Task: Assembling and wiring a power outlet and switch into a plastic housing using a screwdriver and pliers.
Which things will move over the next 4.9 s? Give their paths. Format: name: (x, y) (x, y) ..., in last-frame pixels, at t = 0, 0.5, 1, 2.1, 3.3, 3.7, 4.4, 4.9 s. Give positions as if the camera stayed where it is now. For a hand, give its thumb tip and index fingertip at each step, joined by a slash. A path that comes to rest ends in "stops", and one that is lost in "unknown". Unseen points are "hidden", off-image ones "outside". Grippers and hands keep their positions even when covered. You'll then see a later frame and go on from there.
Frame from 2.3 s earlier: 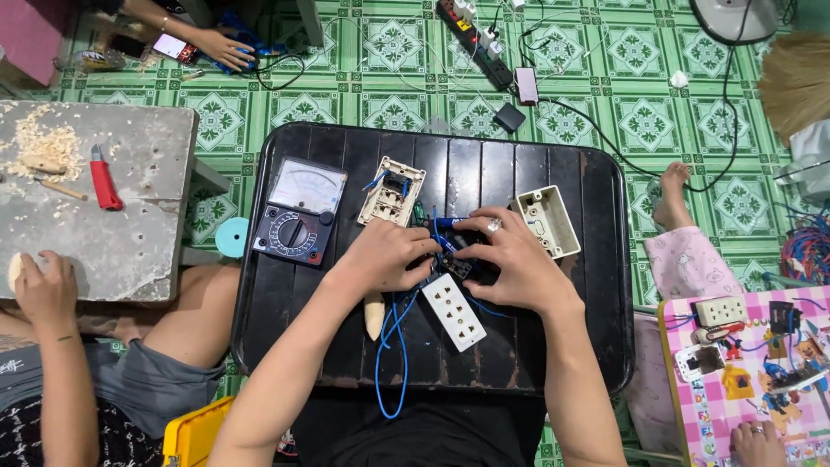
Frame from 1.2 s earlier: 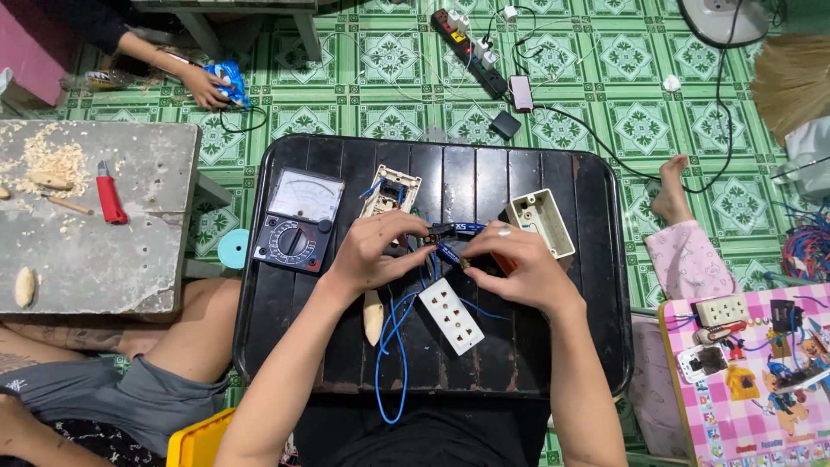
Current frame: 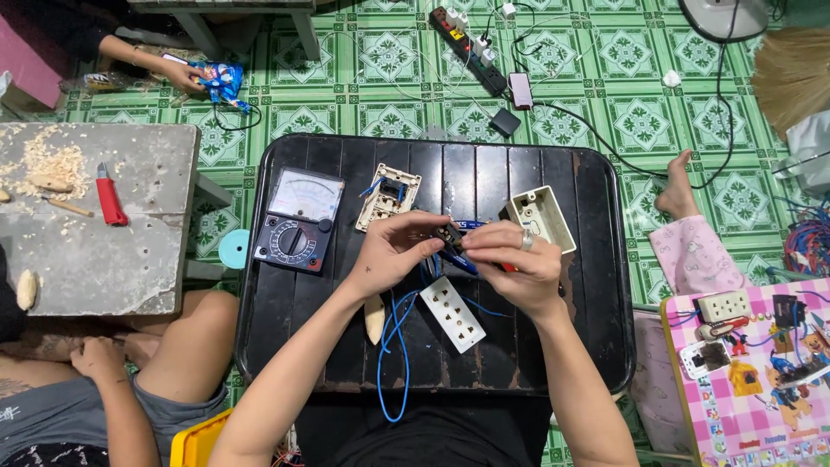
black socket module: (449, 237) (448, 237) (451, 242) (442, 232) (397, 186) (405, 199) (448, 239) (450, 239)
small brass terminal piece: (460, 243) hidden hidden hidden hidden (477, 240) stops
left hand: (443, 242)/(447, 217) (443, 243)/(445, 216) (448, 248)/(448, 213) (442, 242)/(447, 239) (391, 194)/(382, 191) (405, 211)/(392, 195) (443, 247)/(434, 225) (444, 246)/(435, 224)
right hand: (464, 251)/(466, 254) (462, 248)/(462, 257) (465, 249)/(466, 255) (451, 240)/(454, 224) (494, 278)/(495, 266) (476, 242)/(475, 230) (470, 251)/(480, 234) (471, 243)/(474, 238)

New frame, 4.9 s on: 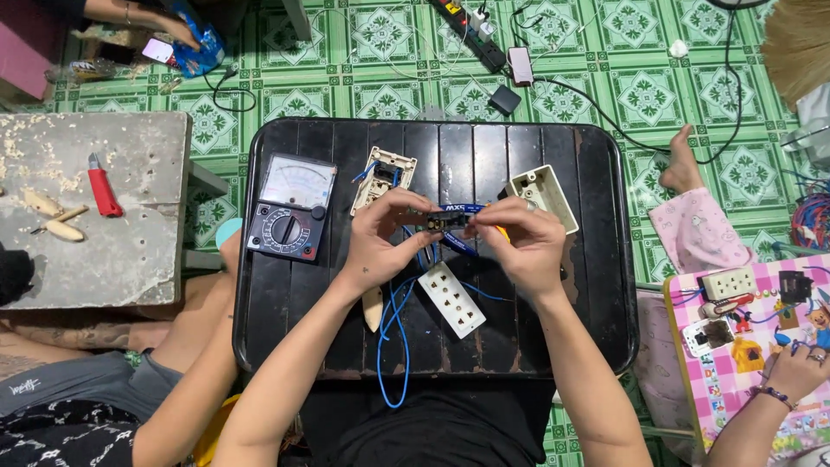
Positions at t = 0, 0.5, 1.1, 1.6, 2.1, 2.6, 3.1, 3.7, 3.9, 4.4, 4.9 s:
black socket module: (447, 222) (398, 178) (389, 172) (417, 192) (427, 203) (429, 204) (426, 207) (430, 209) (431, 211) (430, 209) (437, 210)
small brass terminal piece: (469, 224) hidden hidden (459, 197) (456, 195) (449, 195) hidden hidden hidden hidden hidden
left hand: (442, 229)/(431, 207) (400, 191)/(381, 174) (392, 185)/(372, 167) (416, 203)/(401, 183) (424, 214)/(411, 193) (423, 215)/(413, 195) (423, 213)/(415, 195) (423, 217)/(414, 195) (426, 219)/(419, 191) (427, 224)/(415, 194) (434, 216)/(431, 192)
right hand: (470, 225)/(472, 221) (418, 252)/(417, 248) (425, 237)/(428, 224) (461, 206)/(461, 185) (456, 205)/(462, 187) (452, 204)/(454, 190) (445, 202)/(436, 202) (446, 215)/(449, 190) (444, 219)/(451, 194) stops

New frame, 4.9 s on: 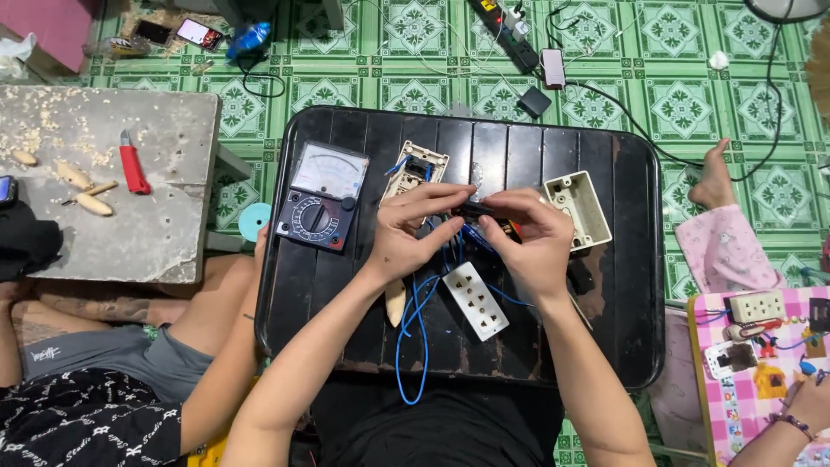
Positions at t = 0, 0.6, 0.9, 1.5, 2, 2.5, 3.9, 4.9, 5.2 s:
black socket module: (473, 210) (469, 209) (468, 206) (470, 203) (474, 205) (483, 197) (505, 195) (481, 197) (481, 197)
beige faceplate with switch and blue wires: (415, 175) (415, 175) (415, 175) (415, 175) (415, 175) (417, 182) (442, 180) (472, 177) (472, 177)
left hand: (471, 216)/(470, 191) (459, 213)/(457, 184) (455, 209)/(453, 179) (465, 219)/(451, 190) (465, 213)/(460, 188) (416, 168)/(397, 164) (449, 205)/(417, 142) (468, 216)/(474, 197) (466, 214)/(476, 202)
right hand: (477, 215)/(487, 198) (478, 210)/(482, 201) (481, 215)/(486, 197) (467, 223)/(483, 194) (469, 222)/(481, 178) (494, 205)/(493, 180) (502, 207)/(514, 178) (474, 211)/(524, 169) (476, 211)/(523, 170)

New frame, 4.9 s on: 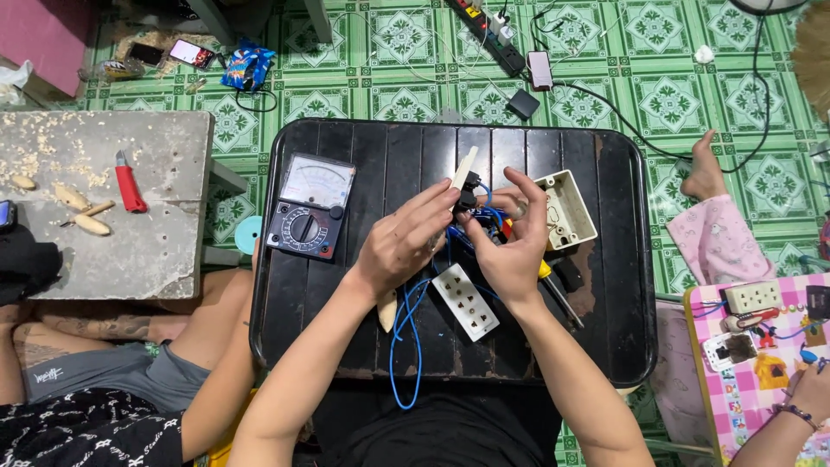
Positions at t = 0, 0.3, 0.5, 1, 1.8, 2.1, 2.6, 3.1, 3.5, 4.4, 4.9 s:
black socket module: (468, 201) (468, 201) (470, 200) (468, 198) (445, 200) (445, 203) (448, 204) (446, 219) (440, 210) (381, 165) (376, 168)
beige faceplate with switch and blue wires: (460, 182) (460, 181) (462, 181) (459, 189) (441, 193) (445, 200) (448, 203) (451, 214) (442, 206) (382, 165) (379, 166)
left hand: (457, 219)/(460, 201) (455, 218)/(462, 206) (452, 219)/(463, 209) (447, 216)/(463, 207) (434, 208)/(413, 195) (438, 211)/(422, 182) (437, 210)/(427, 180) (439, 226)/(440, 183) (435, 222)/(436, 182) (385, 176)/(368, 154) (385, 178)/(366, 155)
right hand: (463, 215)/(509, 171) (465, 215)/(508, 173) (467, 216)/(508, 174) (466, 212)/(502, 175) (452, 213)/(489, 164) (452, 221)/(484, 172) (458, 222)/(487, 181) (450, 225)/(478, 175) (470, 204)/(486, 167) (528, 186)/(529, 187) (522, 212)/(518, 204)

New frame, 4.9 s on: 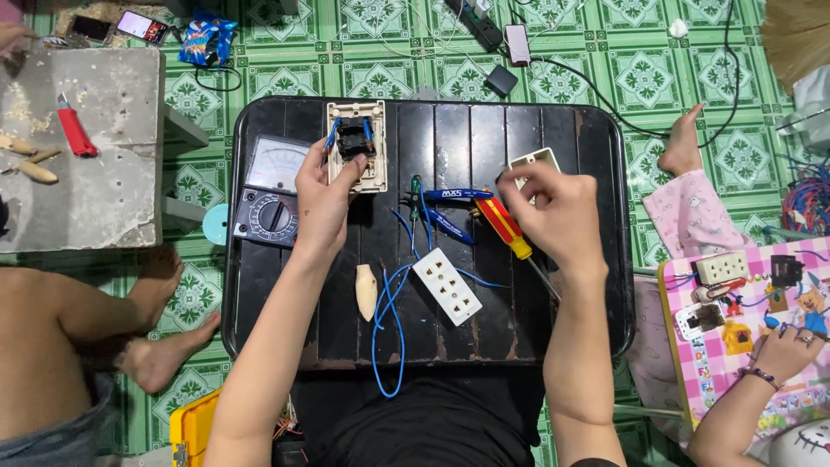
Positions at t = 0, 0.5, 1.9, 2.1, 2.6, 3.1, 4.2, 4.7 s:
black socket module: (354, 149) (360, 152) (378, 164) (374, 161) (378, 162) (362, 166) (366, 164) (405, 203)
beige faceplate with switch and blue wires: (357, 147) (364, 151) (383, 162) (380, 160) (382, 159) (365, 160) (368, 158) (406, 198)
yellow and red screwdriver: (508, 231) (494, 227) (646, 157) (678, 154) (650, 153) (644, 177) (642, 176) (645, 185)
left hand: (363, 160)/(342, 134) (372, 166)/(351, 138) (386, 180)/(378, 154) (383, 179)/(376, 153) (388, 182)/(372, 151) (377, 176)/(347, 149) (380, 175)/(361, 151) (420, 228)/(410, 180)
right hand: (506, 192)/(502, 184) (493, 243)/(501, 208) (619, 161)/(717, 120) (649, 157)/(750, 138) (628, 155)/(716, 138) (619, 178)/(705, 169) (619, 181)/(704, 171) (656, 185)/(723, 181)

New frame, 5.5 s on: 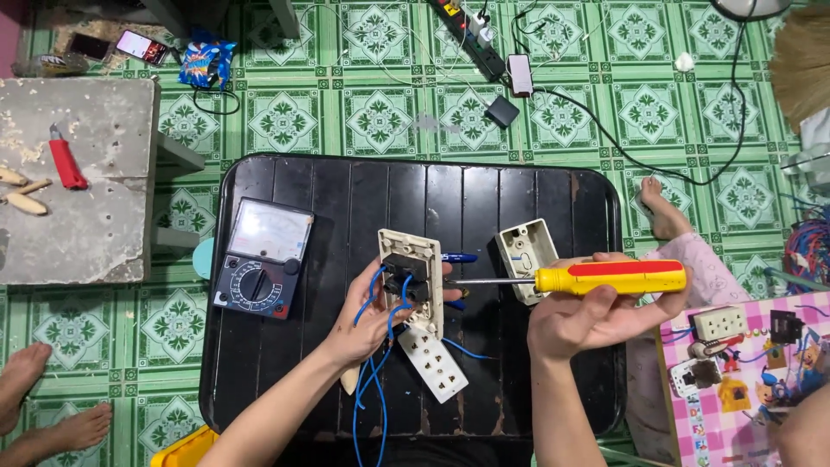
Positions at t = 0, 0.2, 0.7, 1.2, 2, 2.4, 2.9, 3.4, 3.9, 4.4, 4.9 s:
black socket module: (409, 288) (408, 286) (406, 284) (409, 282) (395, 259) (411, 255) (415, 258) (399, 237) (384, 208) stops
beige faceplate with switch and blue wires: (411, 282) (411, 281) (411, 278) (413, 276) (399, 255) (411, 253) (412, 255) (398, 238) (382, 208) stops
yellow and red screwdriver: (603, 278) (602, 279) (611, 285) (600, 292) (612, 295) (574, 305) (543, 329) (482, 279) (375, 225) (405, 235) (475, 234)
left hand: (415, 311)/(424, 253) (413, 311)/(422, 252) (421, 303)/(426, 251) (420, 301)/(425, 252) (416, 271)/(403, 229) (421, 272)/(411, 235) (418, 273)/(416, 244) (403, 252)/(393, 219) (385, 221)/(369, 187) (382, 227)/(369, 184) (383, 224)/(371, 181)
right hand: (616, 286)/(684, 276) (615, 284)/(685, 277) (620, 295)/(698, 290) (600, 295)/(689, 302) (599, 298)/(706, 315) (553, 313)/(668, 326) (557, 361)/(541, 304) (469, 286)/(530, 292) (390, 218)/(365, 204) (406, 234)/(402, 219) (492, 250)/(488, 226)

